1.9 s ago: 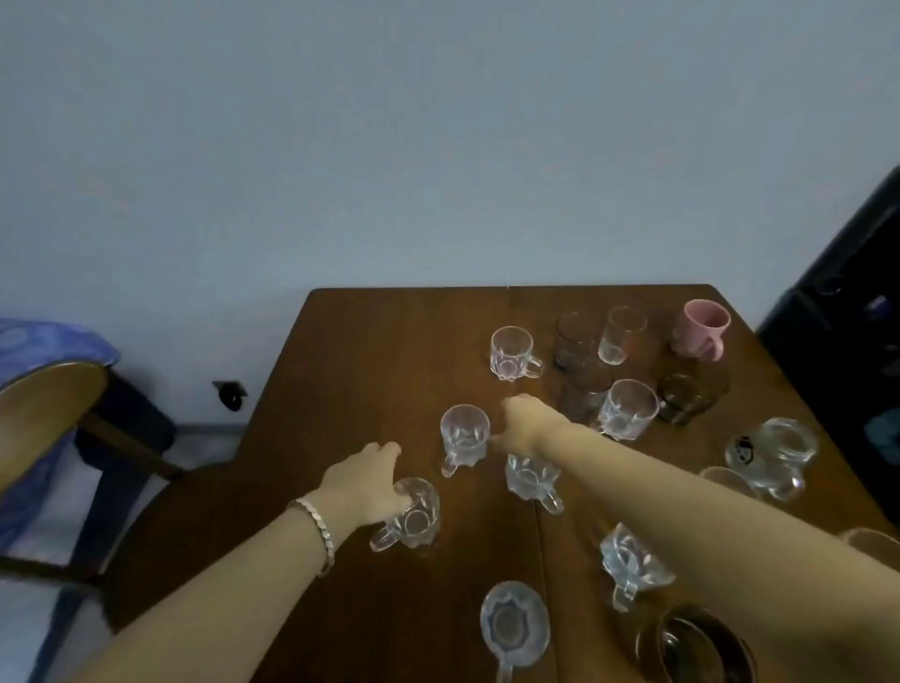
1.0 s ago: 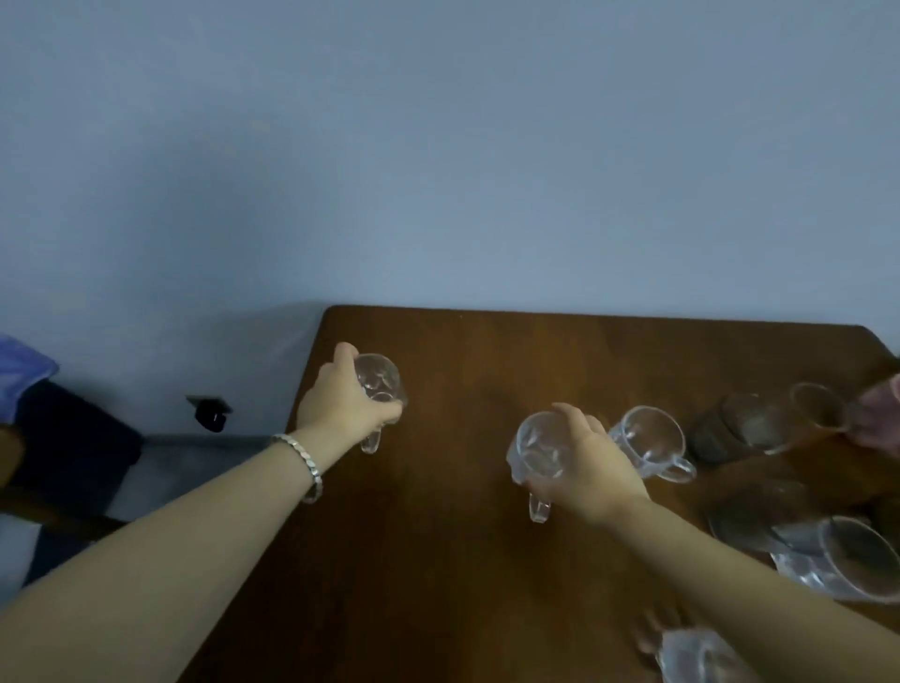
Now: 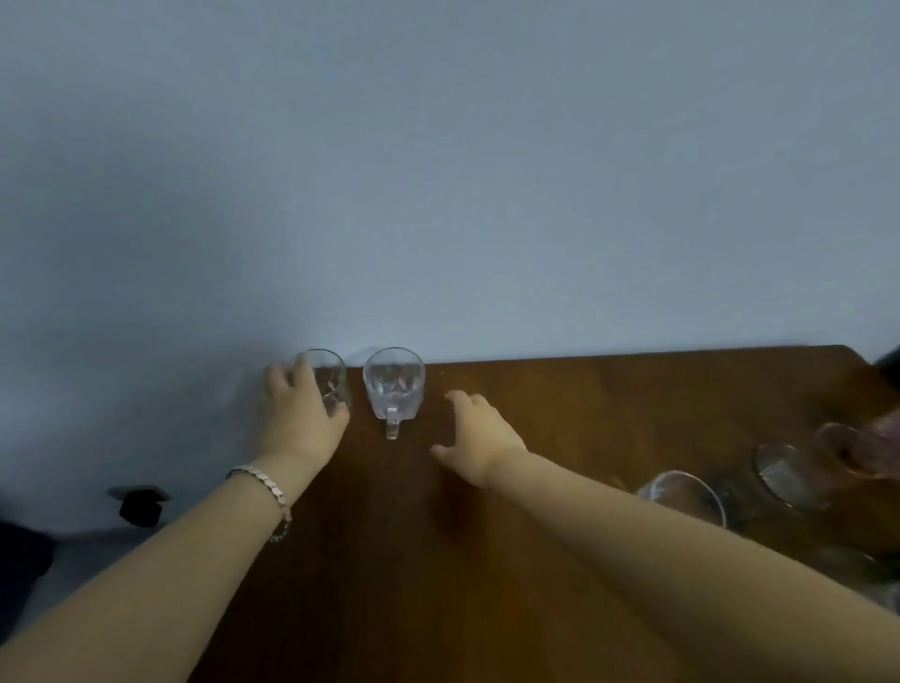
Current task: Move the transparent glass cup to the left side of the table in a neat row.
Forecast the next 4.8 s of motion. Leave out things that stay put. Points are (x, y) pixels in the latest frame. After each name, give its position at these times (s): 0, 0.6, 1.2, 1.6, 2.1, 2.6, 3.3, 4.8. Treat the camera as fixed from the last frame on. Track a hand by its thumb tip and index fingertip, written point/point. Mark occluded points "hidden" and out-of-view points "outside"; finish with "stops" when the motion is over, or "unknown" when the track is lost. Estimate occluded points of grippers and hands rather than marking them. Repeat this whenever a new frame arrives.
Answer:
clear glass mug: (683, 503) (683, 503) (684, 510) (605, 466) (462, 379) (468, 362) (460, 374) (460, 374)
smoky ribbed tumbler: (851, 575) (843, 595) (888, 560) (807, 431) (555, 371) (532, 371) stops
smoky ribbed tumbler: (766, 483) (766, 483) (766, 483) (766, 483) (766, 483) (766, 483) (766, 483) (481, 601)
clear glass mug: outside outside outside outside hidden hidden outside (737, 646)
left hand: (343, 408)/(304, 361) (664, 656)/(653, 635) (769, 549)/(667, 461) (662, 483)/(608, 430) (488, 392)/(474, 341) (502, 381)/(489, 354) outside outside/(499, 550)
right hand: (429, 447)/(446, 393) (868, 632)/(875, 542) outside/(899, 486) (822, 469)/(818, 365) (549, 389)/(565, 329) (589, 417)/(578, 375) outside outside/(745, 577)

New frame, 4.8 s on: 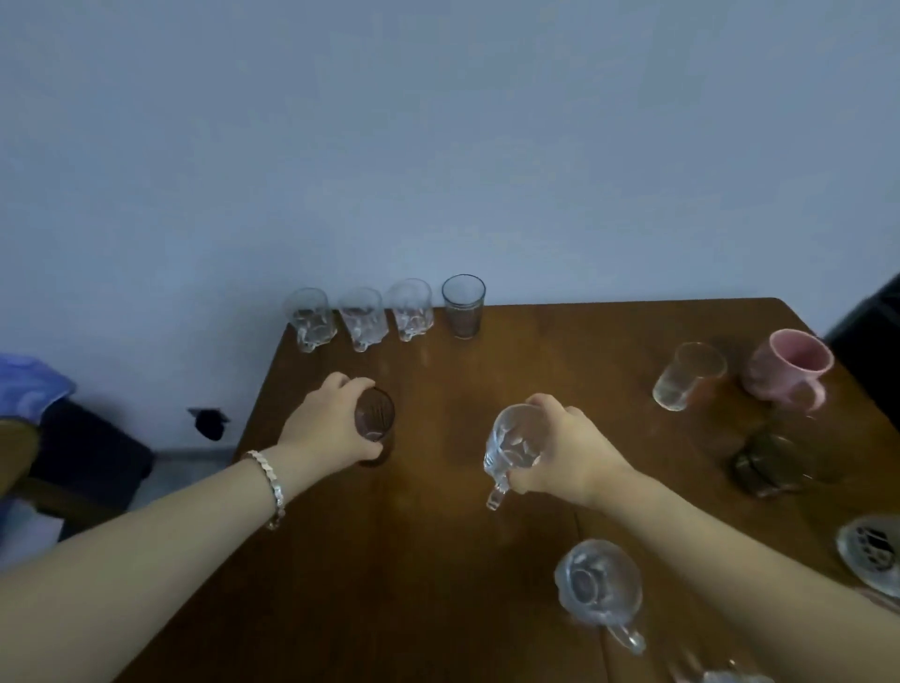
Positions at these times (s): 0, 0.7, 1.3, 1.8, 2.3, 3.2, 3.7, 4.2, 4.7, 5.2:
smoky ribbed tumbler: (373, 420) (293, 370) (263, 361) (276, 369) stops
clear glass mug: (516, 442) (358, 381) (339, 372) stops
clear glass mug: hidden hidden hidden outside outside (414, 477) (402, 365) (401, 364) (396, 369) (396, 369)
clear glass mug: (599, 583) hidden hidden (592, 589) (660, 641) (594, 550) (490, 425) (454, 361) stops
left hand: (390, 445)/(374, 378) (280, 381)/(279, 331) (291, 385)/(295, 348) (453, 541)/(463, 526) outside/(554, 677) (430, 516)/(411, 425) (412, 379)/(399, 331) (411, 374)/(396, 321) (439, 420)/(436, 407) (636, 604)/(624, 592)
right hand: (505, 477)/(519, 396) (337, 400)/(353, 343) (370, 459)/(385, 439) (583, 629)/(600, 513) (647, 665)/(681, 577) (556, 568)/(611, 491) (462, 431)/(513, 393) (430, 366)/(474, 337) (501, 496)/(514, 483) (812, 604)/(883, 560)

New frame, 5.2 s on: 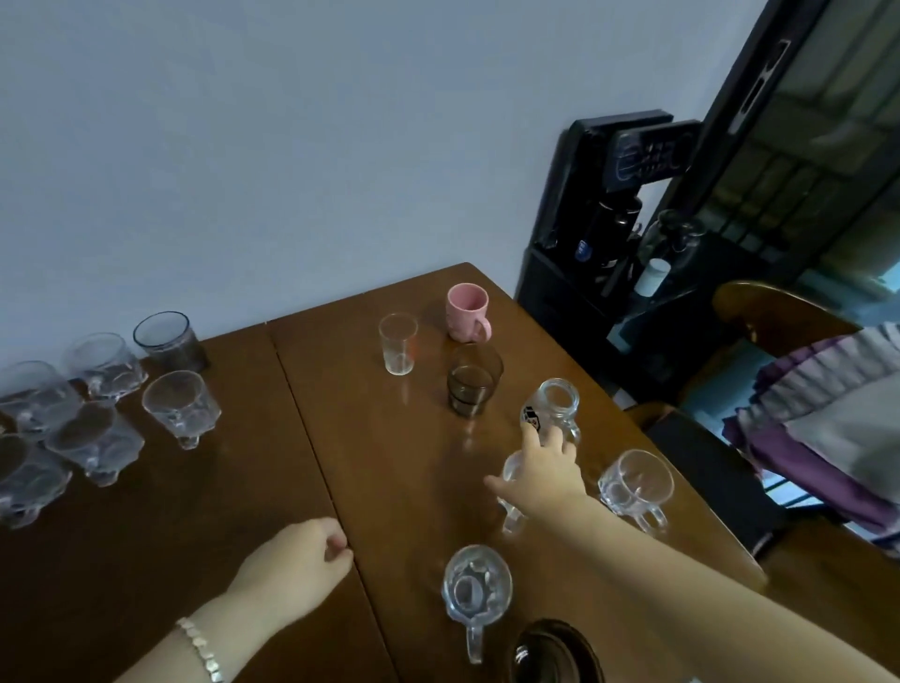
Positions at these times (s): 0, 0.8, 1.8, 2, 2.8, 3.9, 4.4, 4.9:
glass jar mug with black print: (551, 407) (542, 413) (149, 587) outside outside hidden hidden hidden
clear glass mug: (520, 483) (648, 430) (337, 482) (198, 530) (29, 563) outside stops
clear glass mug: (636, 486) (636, 486) (636, 486) (636, 486) (636, 486) (636, 486) (631, 488) (597, 488)
left hand: (354, 545)/(353, 541) (579, 406)/(547, 359) (150, 607)/(121, 537) outside outside (353, 612)/(361, 594) (449, 587)/(436, 548) (508, 613)/(473, 531)
right hand: (484, 474)/(521, 422) (660, 438)/(679, 383) (305, 541)/(315, 449) (127, 606)/(160, 493) outside (559, 561)/(553, 538) (625, 513)/(643, 459) (589, 521)/(598, 444)

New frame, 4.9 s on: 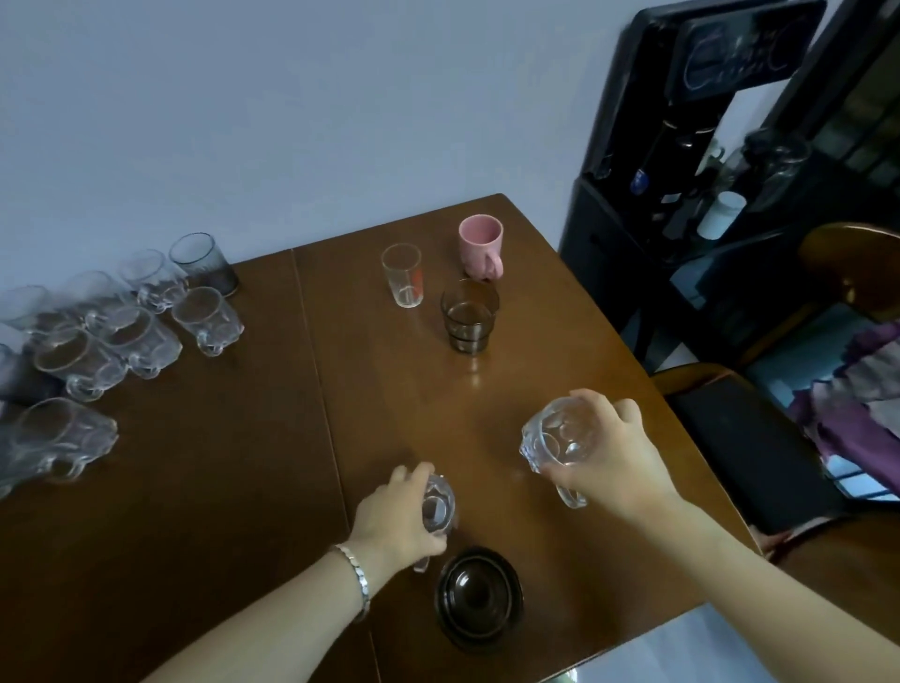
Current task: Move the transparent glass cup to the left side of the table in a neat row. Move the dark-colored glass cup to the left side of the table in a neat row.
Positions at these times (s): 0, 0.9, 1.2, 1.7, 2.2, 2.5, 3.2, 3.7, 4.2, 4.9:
clear glass mug: (435, 507) (113, 394) (140, 395) (146, 394) (141, 401) stops
clear glass mug: (558, 437) (206, 437) (213, 400) (201, 379) stops
dark smoked glass cup: (470, 315) (470, 315) (470, 315) (470, 315) (470, 315) (470, 315) (470, 315) (474, 309) (331, 413) outside
dark glass cup with brown band: (478, 596) (478, 596) (478, 596) (478, 596) (478, 596) (473, 586) (557, 369) (571, 324) (478, 361) (144, 516)
left hand: (447, 536)/(433, 460) (125, 409)/(96, 367) (148, 406)/(120, 367) (151, 402)/(126, 367) (177, 429)/(181, 431) (244, 499)/(252, 491) (416, 392)/(406, 374) (497, 323)/(464, 272) (360, 420)/(318, 353) outside
right hand: (535, 466)/(566, 392) (160, 466)/(208, 389) (168, 419)/(217, 362) (159, 412)/(212, 336) (337, 480)/(366, 454) (401, 621)/(459, 519) (532, 390)/(540, 330) (554, 330)/(559, 279) (455, 387)/(452, 324) (71, 574)/(104, 478)

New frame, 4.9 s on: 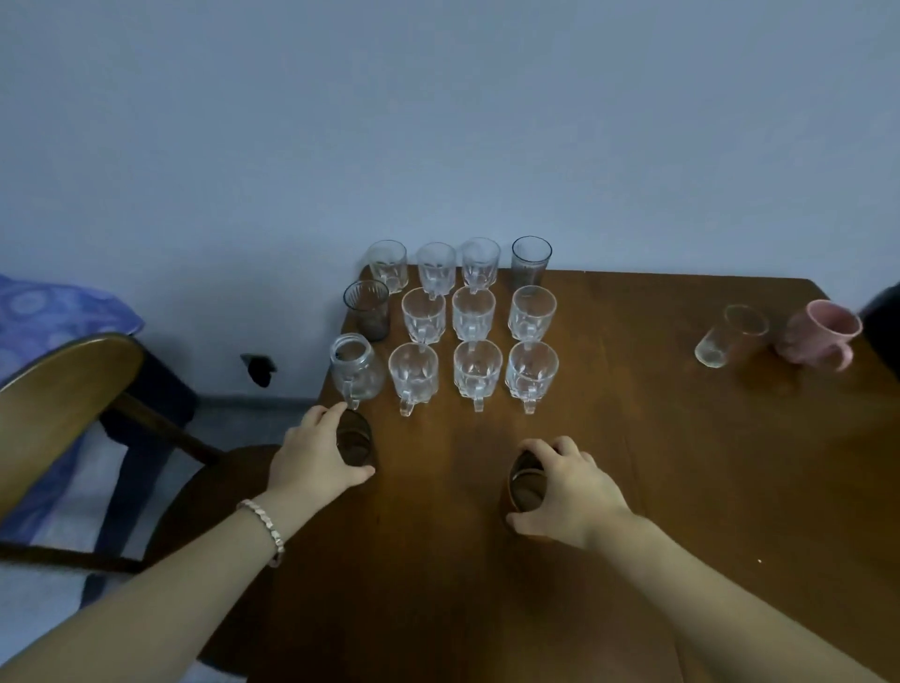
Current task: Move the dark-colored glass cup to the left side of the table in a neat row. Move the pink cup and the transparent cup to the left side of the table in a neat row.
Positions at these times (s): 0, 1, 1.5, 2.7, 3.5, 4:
dark glass cup with brown band: (530, 484) (403, 443) stops
small clear glass with red mark: (730, 337) (730, 337) (730, 337) (731, 331) (677, 443) (480, 434)
pink mug: (818, 334) (818, 334) (818, 334) (828, 342) (815, 422) (602, 470)
left hand: (377, 466)/(342, 398) (362, 472)/(347, 395) (585, 444)/(576, 437) (785, 329)/(760, 286) (749, 454)/(712, 387) (505, 449)/(493, 389)
right hand: (504, 516)/(514, 438) (455, 504)/(472, 468) (690, 506)/(689, 477) (843, 367)/(846, 306) (832, 462)/(815, 374) (601, 510)/(610, 423)

